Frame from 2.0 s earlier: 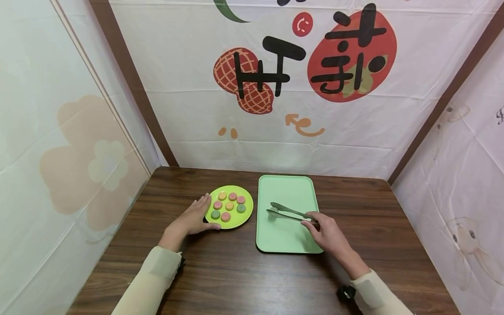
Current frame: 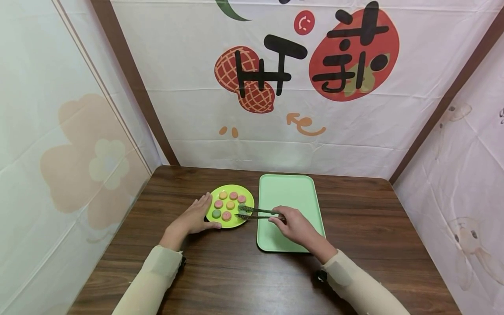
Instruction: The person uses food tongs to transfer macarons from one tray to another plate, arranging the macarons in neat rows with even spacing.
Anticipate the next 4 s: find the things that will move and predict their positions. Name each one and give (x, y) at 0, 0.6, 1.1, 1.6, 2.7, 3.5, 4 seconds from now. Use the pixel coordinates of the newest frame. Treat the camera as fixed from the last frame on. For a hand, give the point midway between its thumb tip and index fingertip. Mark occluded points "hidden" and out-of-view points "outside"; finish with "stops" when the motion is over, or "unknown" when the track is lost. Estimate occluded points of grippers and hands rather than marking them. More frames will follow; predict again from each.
green food tongs: (259, 214) (257, 214) (256, 213) (256, 213) (256, 214) (264, 209) (279, 206)
right hand: (259, 218) (255, 217) (254, 216) (254, 217) (254, 216) (264, 213) (279, 211)

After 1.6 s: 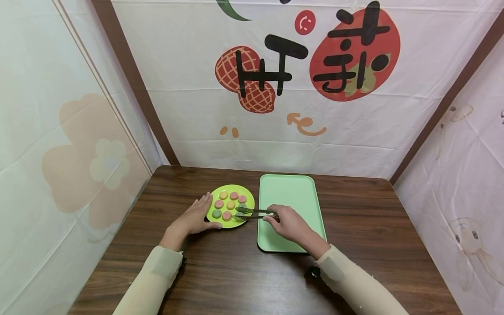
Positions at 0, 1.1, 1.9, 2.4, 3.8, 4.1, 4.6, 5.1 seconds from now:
green food tongs: (256, 214) (256, 214) (264, 209) (279, 206) (330, 206) (338, 206) (344, 208) (344, 209)
right hand: (254, 217) (254, 216) (265, 213) (279, 212) (329, 213) (338, 213) (343, 214) (344, 215)

